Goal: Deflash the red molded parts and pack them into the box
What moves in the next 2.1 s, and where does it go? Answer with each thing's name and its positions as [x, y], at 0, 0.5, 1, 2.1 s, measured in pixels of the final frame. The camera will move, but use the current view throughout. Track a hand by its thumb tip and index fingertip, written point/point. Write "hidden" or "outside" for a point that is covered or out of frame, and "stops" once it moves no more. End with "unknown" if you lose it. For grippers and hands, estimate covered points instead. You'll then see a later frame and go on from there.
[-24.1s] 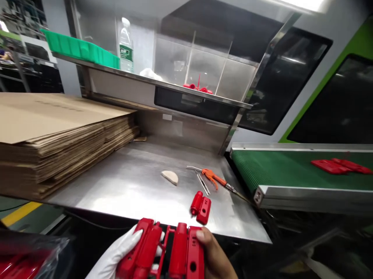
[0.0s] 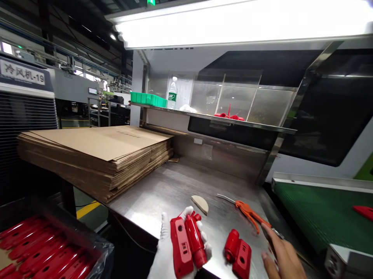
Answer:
red molded plastic housing: [187, 244] [195, 252] [187, 249] [178, 250]
left hand: [168, 208]/[190, 207] [185, 216]/[205, 216] [177, 215]/[201, 218] [175, 219]/[193, 218]
right hand: [267, 248]/[262, 225] [267, 230]/[266, 217] [252, 219]/[255, 208] [254, 220]/[257, 213]

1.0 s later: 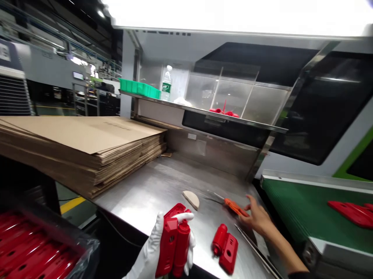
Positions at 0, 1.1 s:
red molded plastic housing: [174, 248] [165, 247]

